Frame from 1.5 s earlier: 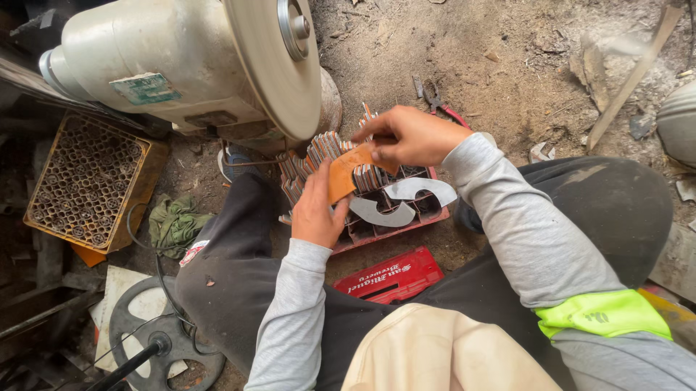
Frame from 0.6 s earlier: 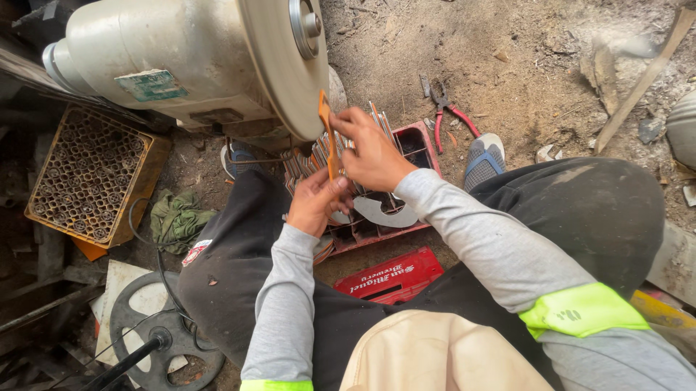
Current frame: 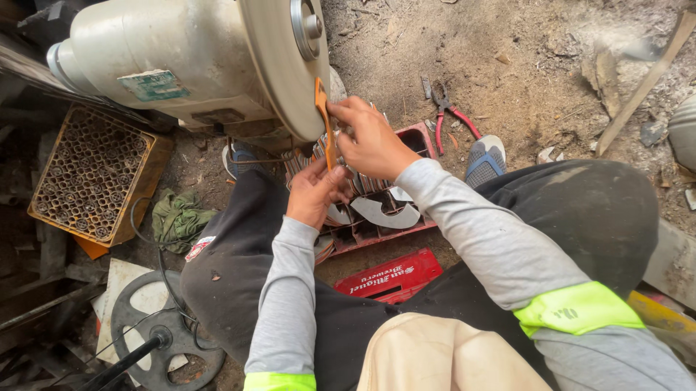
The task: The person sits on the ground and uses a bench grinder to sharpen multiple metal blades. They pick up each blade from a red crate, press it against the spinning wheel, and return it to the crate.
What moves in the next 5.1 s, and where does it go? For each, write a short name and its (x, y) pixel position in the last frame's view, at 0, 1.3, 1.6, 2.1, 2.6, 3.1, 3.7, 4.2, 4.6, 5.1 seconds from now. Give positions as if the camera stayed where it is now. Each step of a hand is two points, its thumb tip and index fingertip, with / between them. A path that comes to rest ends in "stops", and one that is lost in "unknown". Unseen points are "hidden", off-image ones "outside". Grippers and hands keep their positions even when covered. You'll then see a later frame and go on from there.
orange curved blade: (325, 123) (301, 138) (327, 188) (355, 136) (308, 90) (325, 146) (415, 178) (424, 182) (433, 192) (433, 192)
light gray curved blade: (400, 193) (400, 193) (400, 193) (400, 193) (400, 193) (400, 193) (400, 193) (384, 198) (417, 204) (484, 288)
left hand: (341, 169)/(345, 156) (335, 172)/(340, 157) (333, 204)/(321, 170) (371, 177)/(344, 150) (331, 155)/(336, 140) (341, 200)/(339, 174) (385, 218)/(376, 195) (387, 218)/(386, 216) (393, 218)/(385, 205) (364, 201)/(379, 207)
right hand: (346, 132)/(332, 105) (341, 142)/(325, 112) (369, 140)/(357, 154) (361, 155)/(362, 139) (335, 123)/(327, 88) (342, 179)/(332, 137) (423, 166)/(413, 153) (430, 181)/(430, 172) (400, 173)/(403, 163) (384, 196)/(383, 148)

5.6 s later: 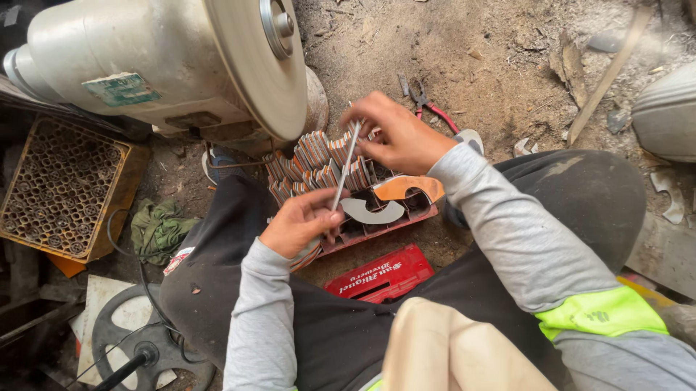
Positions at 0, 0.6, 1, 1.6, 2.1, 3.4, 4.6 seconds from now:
light gray curved blade: (347, 166) (303, 78) (291, 101) (294, 96) (304, 92) (302, 106) (297, 86)
left hand: (338, 218)/(349, 196) (316, 147)/(325, 140) (321, 175)/(329, 168) (322, 165)/(326, 158) (316, 166)/(325, 159) (315, 174)/(323, 169) (319, 153)/(320, 134)
right hand: (360, 147)/(350, 127) (325, 120)/(310, 82) (326, 150)/(310, 110) (325, 127)/(311, 92) (321, 136)/(311, 97) (323, 151)/(309, 107) (324, 127)/(310, 94)

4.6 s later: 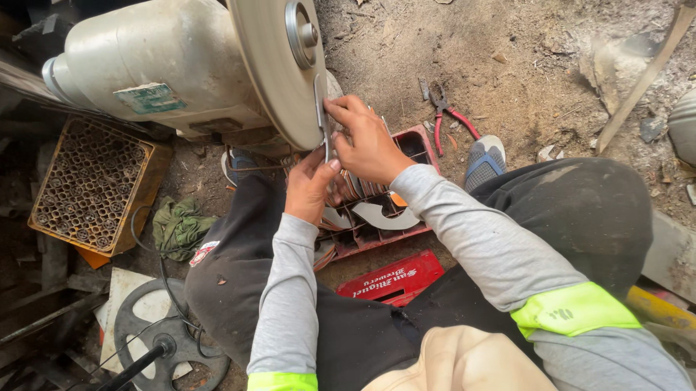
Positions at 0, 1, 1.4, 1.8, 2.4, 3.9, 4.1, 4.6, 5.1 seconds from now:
light gray curved blade: (323, 119) (327, 137) (322, 113) (332, 167) (318, 112) (318, 115) (318, 102) (322, 144) (367, 166)
left hand: (336, 163)/(337, 142) (347, 179)/(345, 156) (332, 155)/(336, 142) (351, 203)/(318, 167) (331, 158)/(333, 140) (333, 162)/(335, 147) (327, 147)/(330, 138) (340, 196)/(342, 174) (353, 207)/(334, 177)
right hand: (342, 136)/(329, 102) (348, 149)/(331, 123) (340, 133)/(324, 98) (366, 175)/(342, 167) (338, 129)/(324, 98) (337, 133)/(324, 97) (336, 120)/(323, 84) (343, 169)/(327, 127) (400, 150)/(392, 107)

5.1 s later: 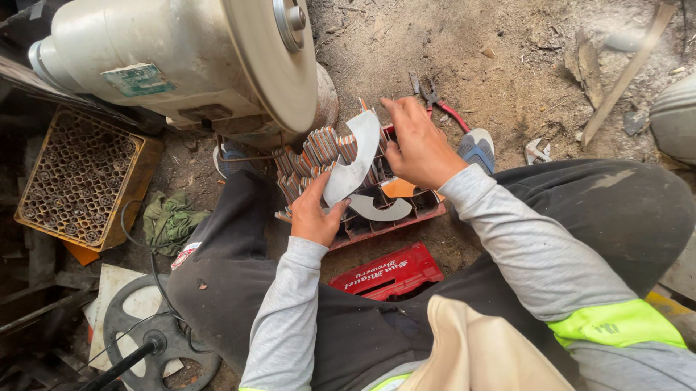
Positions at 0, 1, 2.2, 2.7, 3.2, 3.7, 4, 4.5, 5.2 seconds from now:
light gray curved blade: (360, 161) (367, 167) (314, 114) (312, 121) (348, 151) (376, 171) (366, 158) (336, 121) (312, 105)
left hand: (346, 201)/(327, 171) (343, 186)/(333, 170) (320, 166)/(328, 136) (316, 172)/(328, 148) (356, 202)/(327, 156) (344, 208)/(352, 162) (334, 189)/(321, 142) (346, 170)/(344, 151) (318, 152)/(327, 145)
right hand: (393, 144)/(385, 100) (388, 172)/(370, 149) (334, 126)/(320, 96) (332, 135)/(316, 107) (378, 141)/(366, 139) (386, 156)/(377, 152) (381, 161)/(381, 153) (348, 129)/(341, 106) (326, 130)/(317, 90)

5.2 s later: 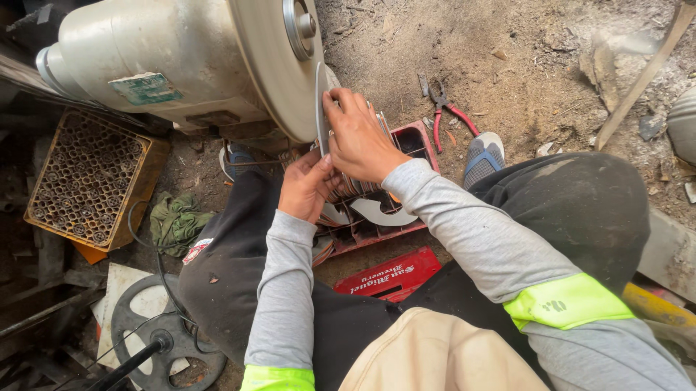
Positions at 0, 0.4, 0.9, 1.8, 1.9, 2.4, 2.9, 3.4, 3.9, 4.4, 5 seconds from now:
orange curved blade: (394, 197) (394, 197) (394, 197) (377, 218) (369, 255) (314, 257) (329, 254) (315, 244) (325, 236) (318, 214) (313, 227)
light gray curved blade: (322, 111) (369, 175) (404, 186) (369, 197) (359, 229) (309, 235) (329, 232) (316, 229) (329, 226) (321, 210) (317, 223)
light gray curved blade: (384, 218) (384, 218) (384, 218) (385, 227) (352, 220) (308, 230) (327, 222) (313, 224) (322, 216) (313, 211) (309, 225)
gray curved blade: hidden hidden hidden hidden hidden (407, 224) (407, 224) (407, 224) (407, 224) (364, 216) (369, 221)
left hand: (328, 158)/(336, 151) (348, 208)/(333, 179) (357, 210)/(346, 191) (334, 187)/(340, 180) (317, 202)/(327, 188) (277, 200)/(285, 181) (313, 202)/(307, 179) (320, 206)/(318, 204) (332, 212)/(324, 203) (323, 203)/(309, 199) (319, 219)/(307, 214)
right hand: (336, 136)/(328, 96) (404, 155)/(398, 139) (421, 184)/(417, 172) (388, 200)/(376, 178) (369, 232)/(349, 205) (330, 238)/(310, 214) (342, 226)/(341, 214) (342, 234)/(335, 213) (355, 247)/(351, 226) (371, 221)/(375, 207) (377, 215)/(382, 203)

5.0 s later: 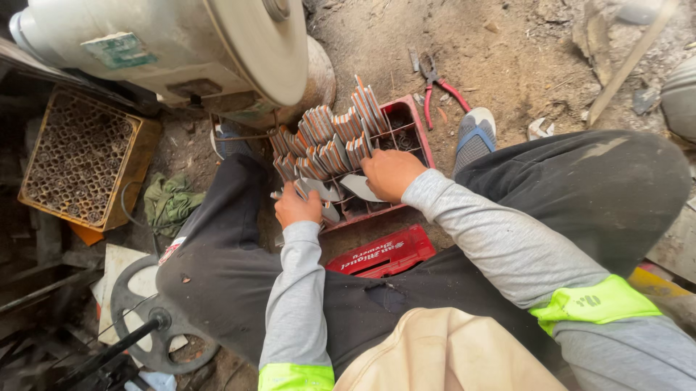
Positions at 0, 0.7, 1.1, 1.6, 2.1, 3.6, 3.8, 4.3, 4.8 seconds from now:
orange curved blade: (303, 192) (291, 199) (284, 198) (284, 198) (284, 198) hidden hidden hidden hidden
light gray curved blade: (308, 189) (295, 197) (286, 195) (286, 195) (286, 195) hidden hidden hidden hidden
light gray curved blade: (300, 193) (288, 202) (282, 199) (282, 199) (282, 199) hidden hidden hidden hidden
gray curved blade: (361, 188) (364, 189) (364, 188) (361, 184) (358, 172) (297, 90) (296, 89) (313, 116) (295, 74)
dark gray curved blade stack: hidden (329, 222) (333, 216) (327, 213) (387, 213) (369, 210) stops
left hand: (312, 193)/(300, 188) (320, 206)/(305, 195) (333, 219)/(319, 218) (324, 183)/(309, 194) (363, 212)/(339, 192) (319, 135)/(324, 129) (320, 140)/(323, 129) (316, 173)/(308, 146) (319, 124)/(321, 116)
right hand: (370, 185)/(376, 173) (383, 190)/(386, 182) (382, 193)/(380, 183) (378, 198)/(376, 194) (372, 197)/(378, 175) (322, 108)/(308, 63) (317, 113)/(305, 70) (328, 111)/(317, 100) (321, 92)/(307, 55)

